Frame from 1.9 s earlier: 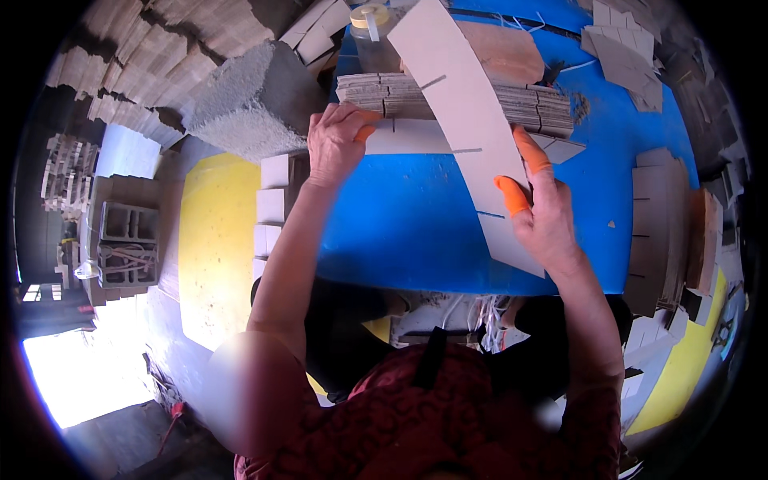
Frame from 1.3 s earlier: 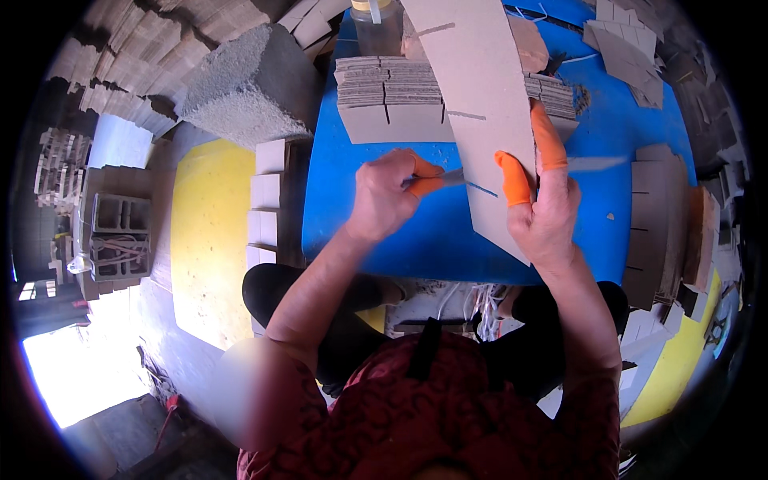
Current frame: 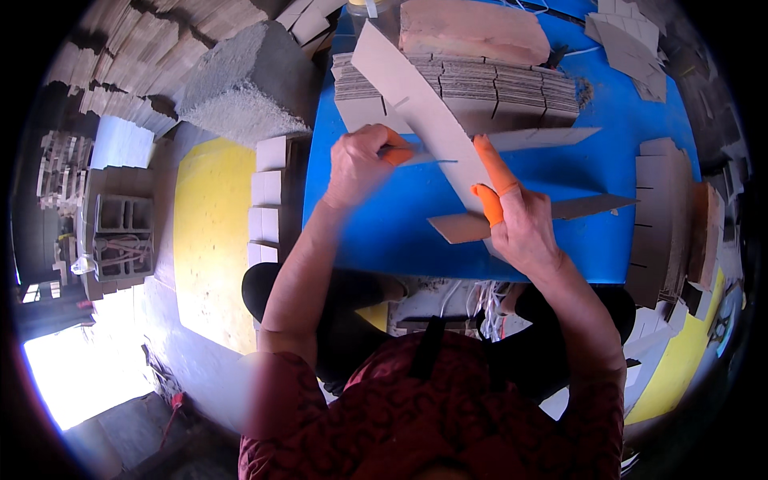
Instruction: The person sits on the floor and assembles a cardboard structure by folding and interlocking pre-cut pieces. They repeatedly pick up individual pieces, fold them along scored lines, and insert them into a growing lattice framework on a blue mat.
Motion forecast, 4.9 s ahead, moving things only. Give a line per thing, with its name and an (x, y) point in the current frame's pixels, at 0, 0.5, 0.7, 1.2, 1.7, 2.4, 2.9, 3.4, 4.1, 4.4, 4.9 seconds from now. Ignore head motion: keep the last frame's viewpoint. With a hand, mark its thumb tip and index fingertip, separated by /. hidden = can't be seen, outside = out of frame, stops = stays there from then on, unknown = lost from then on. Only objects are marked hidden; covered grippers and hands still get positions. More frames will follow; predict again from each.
three-slot cardboard strip: (442, 142) (457, 152) (455, 164) (456, 164) (453, 165) (446, 208) (452, 253) (440, 263) (439, 263) (463, 247) (493, 257)
long slotted cardboard strip: (554, 211) (556, 218) (559, 221) (561, 221) (559, 220) (563, 225) (574, 239) (569, 251) (571, 245) (568, 241) (585, 234)
long slotted cardboard strip: (498, 140) (521, 182) (525, 188) (524, 188) (521, 188) (527, 200) (533, 236) (530, 247) (541, 242) (539, 235) (542, 221)
long slotted cardboard strip: (474, 115) (474, 115) (474, 115) (469, 124) (480, 135) (499, 186) (490, 217) (495, 226) (508, 221) (504, 202) (520, 198)
long slotted cardboard strip: hidden hidden hidden hidden hidden (467, 156) (461, 161) (453, 184) (459, 114) (478, 103) (478, 103)
left hand: (407, 155)/(399, 146) (393, 132)/(390, 117) (366, 104)/(365, 91) (368, 107)/(364, 103) (385, 133)/(378, 125) (396, 186)/(390, 173) (378, 189)/(381, 144) (370, 233)/(376, 179) (375, 106)/(367, 100) (365, 103)/(365, 83) (437, 216)/(439, 200)
right hand: (487, 198)/(489, 139) (497, 216)/(495, 161) (499, 214)/(499, 165) (503, 223)/(501, 169) (498, 223)/(496, 167) (484, 237)/(473, 197) (495, 270)/(489, 255) (499, 285)/(498, 277) (499, 290)/(494, 272) (498, 277)/(493, 242) (539, 229)/(543, 210)

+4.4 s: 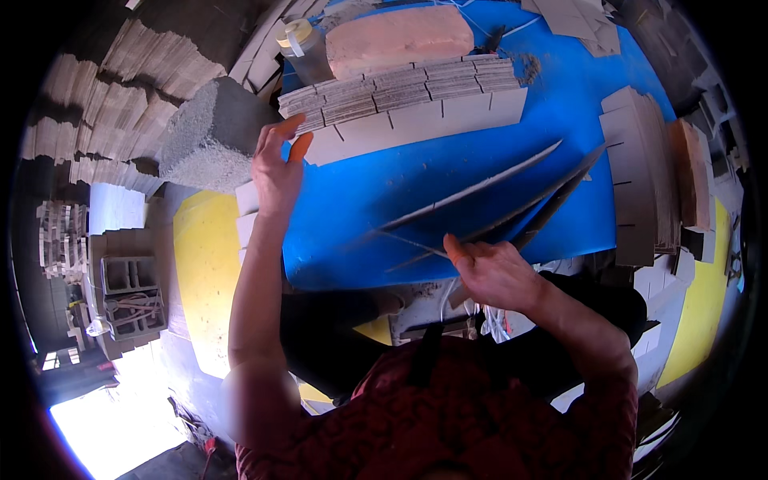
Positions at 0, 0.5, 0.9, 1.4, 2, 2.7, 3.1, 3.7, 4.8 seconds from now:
three-slot cardboard strip: (426, 248) (461, 255) (427, 282) (295, 244) (337, 292) (325, 297) (335, 294) hidden (302, 249)
long slotted cardboard strip: (540, 218) (554, 206) (537, 218) (406, 285) (422, 265) (402, 271) (413, 272) stops
long slotted cardboard strip: (504, 220) (504, 204) (482, 209) (388, 246) (410, 231) (390, 214) (398, 215) (416, 226) (416, 226)
long slotted cardboard strip: (456, 197) (470, 187) (459, 190) (375, 167) (363, 160) (354, 144) (358, 144) (344, 165) (344, 165)
bundle of slotted cardboard strips: hidden hidden (637, 347) (637, 347) (637, 347) (630, 344) (629, 343) (642, 355) (674, 116)
left hand: (308, 137)/(304, 119) (395, 225)/(393, 209) (368, 224)/(371, 212) (265, 200)/(266, 186) (356, 241)/(354, 231) (340, 200)/(340, 197) (346, 191)/(347, 192) (436, 166)/(429, 160) (565, 174)/(545, 71)
right hand: (468, 270)/(454, 237) (502, 214)/(503, 194) (459, 250)/(461, 218) (501, 300)/(493, 268) (595, 352)/(594, 350) (594, 362)/(592, 356) (599, 364)/(596, 361) (610, 381)/(609, 373) (655, 282)/(716, 251)

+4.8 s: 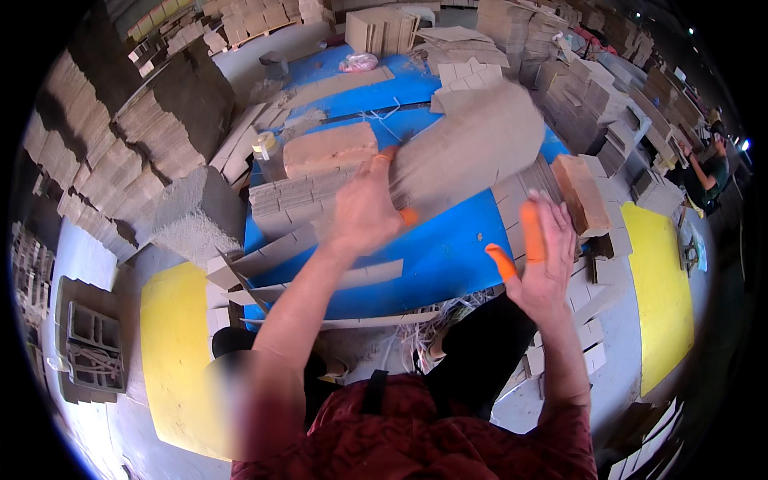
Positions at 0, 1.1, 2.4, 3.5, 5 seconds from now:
long slotted cardboard strip: (282, 250) (282, 250) (282, 250) (282, 250) (312, 254)
bundle of slotted cardboard strips: (468, 146) (502, 206) (500, 213) stops
three-slot cardboard strip: hidden hidden (491, 167) (373, 200) (357, 233)
left hand: (412, 209)/(388, 155) (326, 280)/(324, 246) (363, 284)/(362, 279) (371, 277)/(368, 257) (323, 261)/(326, 251)
right hand: (498, 253)/(523, 202) (511, 243)/(527, 216) (524, 197)/(528, 182) (432, 243)/(421, 209) (407, 264)/(389, 242)

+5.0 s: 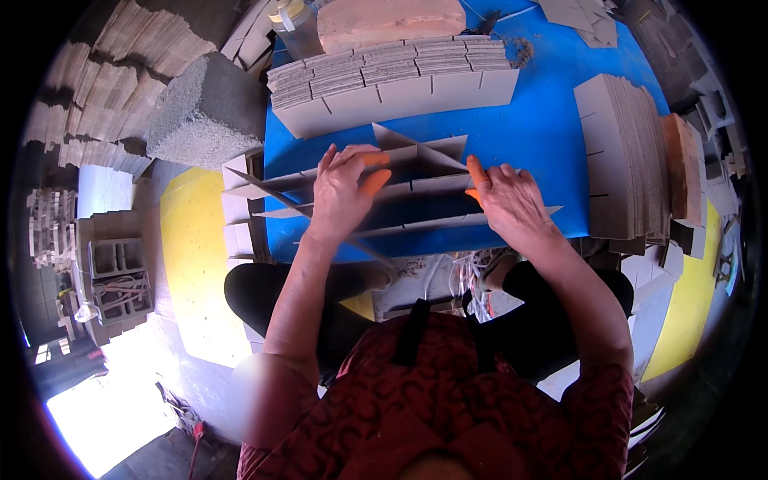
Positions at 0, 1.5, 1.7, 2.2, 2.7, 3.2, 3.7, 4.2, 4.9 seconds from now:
three-slot cardboard strip: (300, 210) (311, 215) (311, 214) (309, 214) (300, 208) (316, 214) (317, 217) (313, 214) (320, 216)
long slotted cardboard strip: (426, 224) (426, 224) (426, 224) (426, 224) (426, 224) (426, 224) (426, 224) (426, 224) (449, 229)
long slotted cardboard strip: (360, 166) (319, 186) (319, 186) (319, 186) (319, 186) (319, 186) (319, 186) (319, 186) (354, 182)
three-slot cardboard strip: (450, 162) hidden (460, 186) (460, 186) (460, 186) (460, 186) (460, 186) (460, 186) (454, 169)
three-slot cardboard strip: hidden (350, 175) (353, 172) (364, 193) (367, 201) (367, 201) (367, 201) (367, 201) (413, 195)
three-slot cardboard strip: hidden hidden hidden hidden (609, 158) (445, 144) (375, 183) (369, 195) (384, 204)
left hand: (375, 175)/(380, 161) (391, 240)/(388, 235) (392, 241)/(389, 235) (394, 244)/(391, 235) (368, 266)/(368, 235) (383, 252)/(389, 237) (385, 254)/(390, 241) (386, 252)/(389, 241) (385, 252)/(391, 231)
right hand: (492, 194)/(473, 158) (489, 204)/(466, 155) (490, 207)/(468, 159) (468, 214)/(443, 173) (636, 167)/(643, 147) (527, 232)/(524, 178) (450, 229)/(420, 178) (417, 230)/(396, 191) (472, 187)/(465, 171)

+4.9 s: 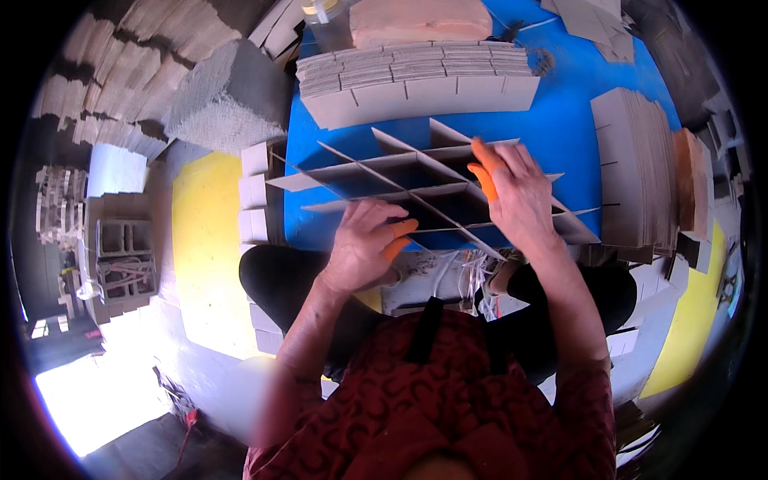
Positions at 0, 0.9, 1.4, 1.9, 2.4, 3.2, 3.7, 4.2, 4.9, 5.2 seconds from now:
long slotted cardboard strip: (422, 96) (422, 96) (422, 96) (407, 102) (422, 145) (424, 185) (463, 158) (451, 171) (507, 172) (511, 168)
folded cardboard lattice: hidden (221, 228) (260, 224) (249, 206) stops
three-slot cardboard strip: (616, 168) (618, 165) (654, 124) (449, 87) (415, 76) (412, 86) hidden hidden hidden hidden
three-slot cardboard strip: hidden hidden hidden hidden hidden hidden (625, 154) (490, 106) (390, 110) (394, 109)
long slotted cardboard strip: hidden hidden hidden hidden (372, 97) (372, 97) (372, 97) (372, 97) (372, 97) (426, 91)
left hand: (404, 243)/(413, 223) (212, 277)/(204, 263) (251, 251)/(249, 247) (336, 103)/(342, 85) (388, 147)/(382, 143) (390, 185)/(388, 182) (366, 182)/(361, 179) (389, 188)/(385, 183) (381, 161)/(379, 154) (337, 96)/(337, 86)
right hand: (494, 185)/(488, 169) (642, 184)/(648, 172) (668, 170)/(668, 151) (495, 130)/(483, 87) (470, 138)/(463, 71) (476, 125)/(479, 98) (652, 192)/(655, 172) (552, 160)/(553, 115) (435, 162)/(433, 116) (442, 156)/(435, 104)

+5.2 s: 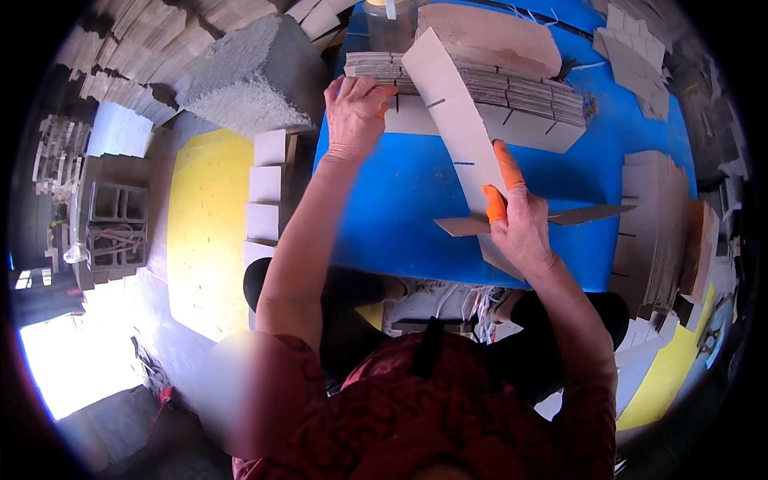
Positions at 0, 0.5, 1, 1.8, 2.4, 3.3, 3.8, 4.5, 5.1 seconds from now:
long slotted cardboard strip: (552, 217) (552, 222) (556, 228) (555, 231) (556, 242) (565, 247) (498, 248) stops
three-slot cardboard strip: (466, 142) (449, 162) (463, 167) (463, 176) (443, 210) (428, 229) (380, 214) stops
long slotted cardboard strip: (486, 120) (508, 171) (523, 196) (524, 199) (518, 211) (497, 219) (484, 210) stops
long slotted cardboard strip: hidden (480, 125) (480, 125) (469, 116) (485, 176) (468, 177) (445, 170) stops
three-slot cardboard strip: (635, 226) (635, 226) (635, 226) (635, 226) (635, 226) (635, 226) (644, 228) (596, 182) (560, 180)
left hand: (387, 102)/(389, 91) (423, 180)/(421, 176) (388, 105)/(388, 95) (356, 104)/(354, 96) (392, 180)/(386, 174) (343, 182)/(344, 173) (474, 262)/(486, 233) (483, 253)/(488, 243) (491, 252)/(493, 215)
right hand: (493, 195)/(505, 144) (489, 221)/(491, 166) (496, 221)/(504, 178) (498, 233)/(498, 179) (485, 247)/(469, 196) (517, 258)/(518, 218) (665, 234)/(676, 224) (612, 216)/(624, 174) (574, 215)/(582, 171)

